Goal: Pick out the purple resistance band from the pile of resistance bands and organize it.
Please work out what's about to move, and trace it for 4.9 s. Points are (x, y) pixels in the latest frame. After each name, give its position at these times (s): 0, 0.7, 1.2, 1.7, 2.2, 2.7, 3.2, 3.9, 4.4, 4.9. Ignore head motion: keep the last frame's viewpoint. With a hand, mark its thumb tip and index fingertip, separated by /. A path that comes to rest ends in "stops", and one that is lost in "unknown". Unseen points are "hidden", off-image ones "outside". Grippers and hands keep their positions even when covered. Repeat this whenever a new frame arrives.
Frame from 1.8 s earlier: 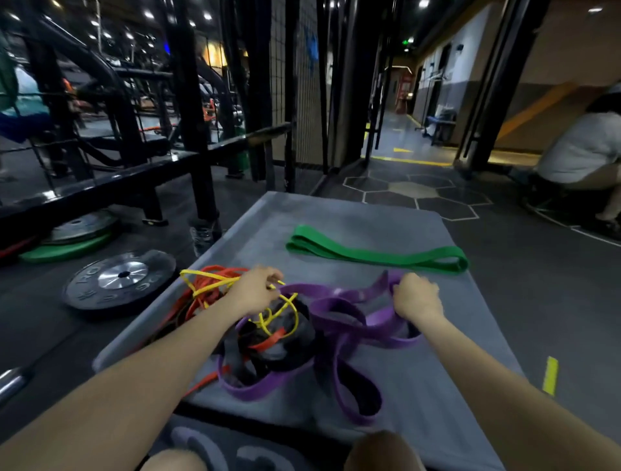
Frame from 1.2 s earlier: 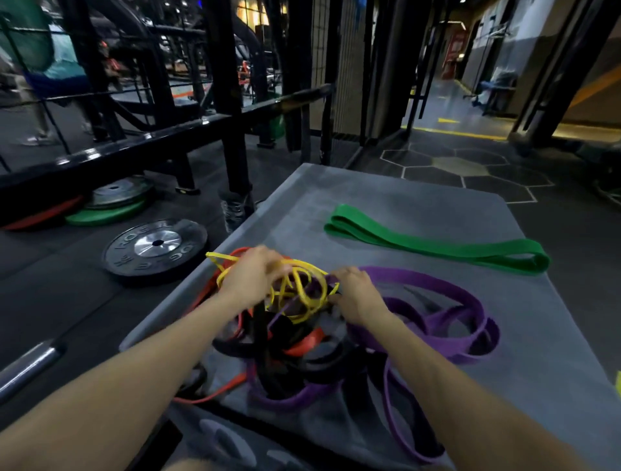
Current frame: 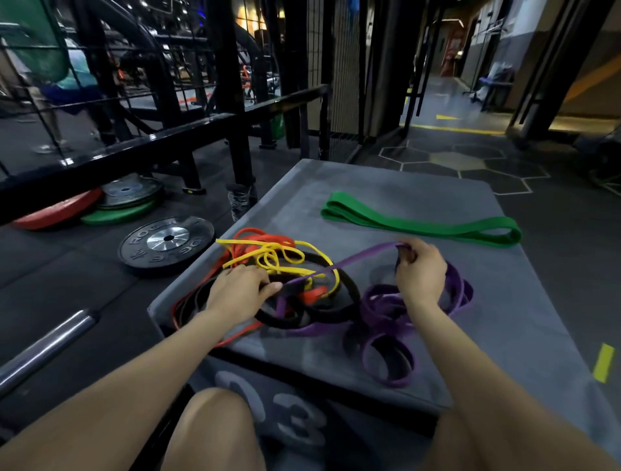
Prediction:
purple resistance band: (393, 306) (395, 325) (394, 323) (401, 322) (409, 300) (371, 290) stops
black resistance band: (286, 301) (230, 306) (271, 296) (274, 258) (276, 259) (265, 235) (256, 223) (264, 209) (253, 184) (260, 200)
left hand: (280, 281)/(268, 286) (296, 333)/(282, 314) (277, 296)/(269, 293) (271, 246)/(272, 247) (278, 259)/(275, 263) (285, 229)/(277, 219) (260, 180)/(262, 174) (244, 195)/(244, 198) (246, 198)/(220, 179) (245, 138)/(256, 143)
right hand: (410, 246)/(403, 239) (337, 337)/(332, 285) (371, 274)/(377, 261) (372, 262)/(385, 248) (335, 264)/(347, 219) (293, 216)/(296, 229) (270, 218)/(269, 212) (311, 135)/(306, 138) (294, 103)/(295, 83) (266, 222)/(270, 213)

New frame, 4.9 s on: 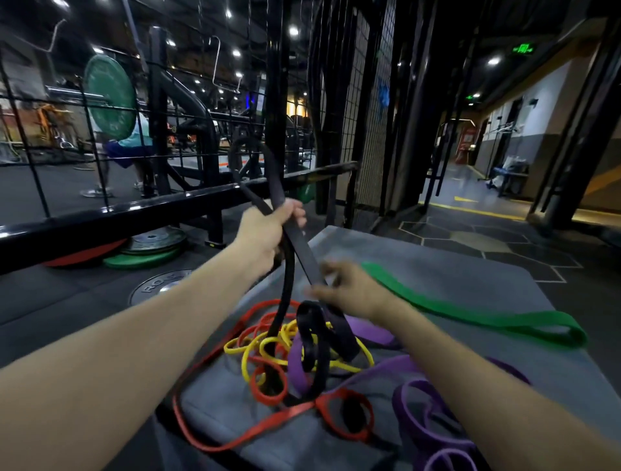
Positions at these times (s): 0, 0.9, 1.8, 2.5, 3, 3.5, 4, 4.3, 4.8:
purple resistance band: (427, 403) (427, 403) (462, 441) (473, 433) (446, 433) (450, 429) (460, 435) (471, 423) (460, 429)
black resistance band: (296, 267) (293, 297) (337, 365) (337, 365) (334, 348) (333, 341) (322, 339) (322, 337) (343, 344)
left hand: (290, 203)/(301, 209) (262, 266)/(256, 277) (385, 318)/(361, 308) (378, 302)/(361, 299) (342, 347)/(343, 338) (374, 379)/(355, 377) (351, 365)/(340, 359) (346, 391)/(337, 371) (330, 351)/(355, 388)
right hand: (301, 293)/(305, 282) (317, 286)/(338, 263) (401, 364)/(411, 360) (441, 373)/(433, 360) (430, 389)/(409, 375) (432, 382)/(417, 377) (442, 364)/(416, 335) (365, 382)/(363, 381) (396, 329)/(393, 346)

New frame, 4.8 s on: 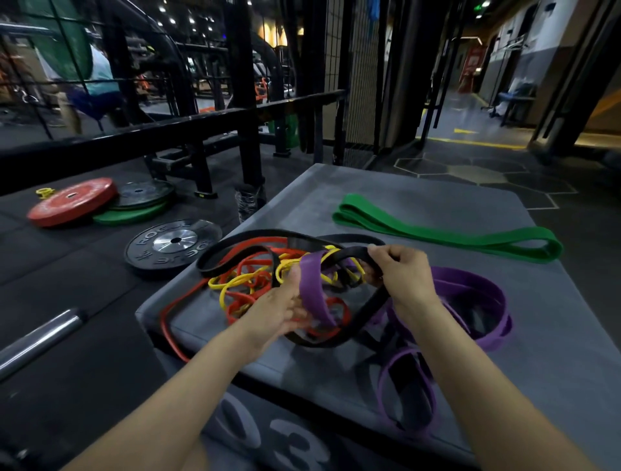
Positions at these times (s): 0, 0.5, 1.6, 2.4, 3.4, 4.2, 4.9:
purple resistance band: (427, 330) (413, 333) (413, 333) (413, 333) (413, 333) (406, 329) (404, 314)
black resistance band: (320, 267) (326, 275) (396, 217) (385, 194) (414, 230) (412, 235) (386, 276)
left hand: (302, 270)/(327, 301) (311, 338)/(304, 319) (369, 248)/(373, 222) (411, 73)/(416, 94) (330, 183)/(318, 194) (305, 287)/(296, 285) (352, 222)/(369, 190)
right hand: (369, 247)/(365, 262) (387, 231)/(384, 234) (434, 133)/(433, 127) (396, 159)/(400, 146) (476, 180)/(484, 182) (438, 203)/(447, 200) (356, 240)/(342, 222)

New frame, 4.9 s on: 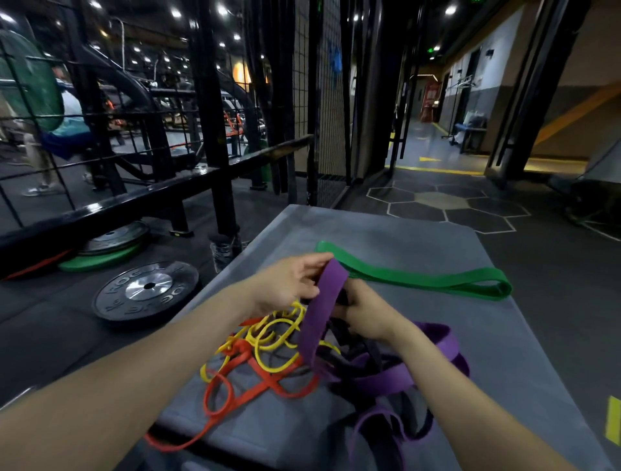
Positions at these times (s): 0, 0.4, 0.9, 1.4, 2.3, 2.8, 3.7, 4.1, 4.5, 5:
purple resistance band: (374, 369) (374, 371) (375, 373) (383, 372) (404, 359) (403, 363) (388, 374) (384, 377) (388, 380) (385, 385)
black resistance band: (354, 335) (366, 323) (356, 325) (269, 334) (287, 309) (283, 328) (243, 343) (209, 365) (218, 352) (203, 397)
thin yellow resistance band: (272, 340) (272, 340) (272, 340) (272, 340) (272, 340) (272, 340) (272, 340) (275, 357) (275, 332) (246, 346)
red resistance band: (233, 379) (233, 379) (233, 379) (233, 379) (233, 379) (233, 379) (233, 379) (233, 379) (226, 366) (215, 417)
left hand: (319, 289)/(334, 256) (327, 282)/(323, 276) (315, 289)/(320, 275) (228, 297)/(209, 279) (270, 281)/(275, 272) (355, 326)/(337, 309) (238, 309)/(225, 310) (311, 349)/(270, 314) (259, 351)/(266, 351) (338, 368)/(323, 341)
right hand: (324, 306)/(310, 289) (337, 300)/(329, 289) (343, 303)/(335, 285) (386, 293)/(399, 315) (448, 282)/(434, 292) (442, 302)/(435, 303) (407, 305)/(409, 310) (404, 321)/(406, 324) (409, 331)/(409, 328) (398, 318)/(379, 326)

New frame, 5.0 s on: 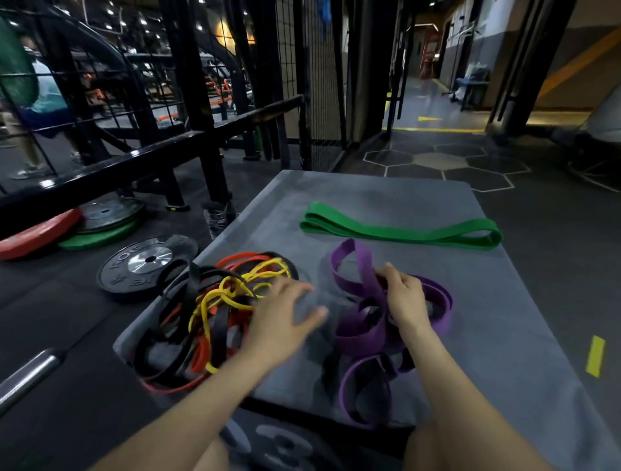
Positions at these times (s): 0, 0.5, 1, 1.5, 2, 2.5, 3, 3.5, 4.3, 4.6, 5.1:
purple resistance band: (374, 325) (368, 322) (361, 317) (399, 254) (391, 218) (387, 180) (359, 142) (330, 121) (420, 152) (399, 201) (386, 231)
left hand: (328, 311)/(314, 291) (335, 325)/(325, 324) (366, 328)/(350, 285) (377, 70)/(382, 72) (371, 32)/outside outside outside outside outside (191, 52)/(193, 51) (199, 101)/(201, 104)
right hand: (386, 266)/(369, 276) (389, 360)/(385, 349) (388, 308)/(387, 309) (402, 76)/(392, 60) (396, 50)/(383, 38) (358, 102)/(356, 103) (343, 137)/(345, 147) (298, 161)/(314, 149) (418, 157)/(421, 137) (385, 216)/(390, 199) (394, 231)/(397, 219)

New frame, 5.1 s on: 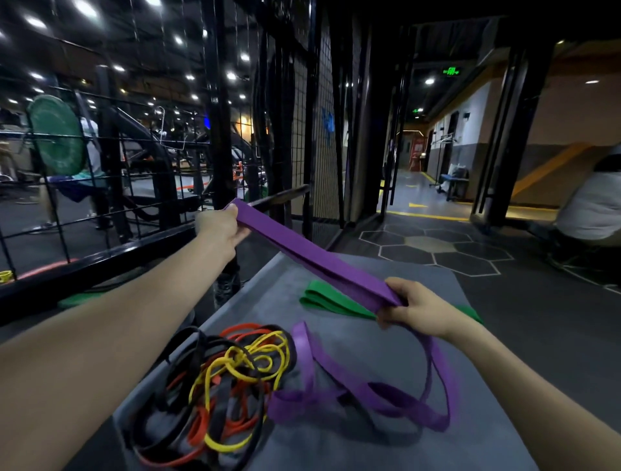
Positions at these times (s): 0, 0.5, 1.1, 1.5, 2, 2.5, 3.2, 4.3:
purple resistance band: (374, 316) (393, 326) (379, 349) (373, 363) (394, 336) (407, 304) (392, 342) (408, 294)
left hand: (237, 207)/(237, 208) (243, 229)/(245, 230) (243, 252)/(241, 252) (335, 268)/(319, 252) (414, 217)/(420, 225) (357, 230)/(358, 233) (409, 226)/(418, 225) (376, 178)/(374, 178)
right hand: (380, 317)/(382, 307) (394, 314)/(392, 301) (407, 327)/(408, 325) (401, 293)/(404, 297) (412, 274)/(411, 264) (469, 207)/(468, 216) (413, 245)/(422, 244) (412, 260)/(413, 256)

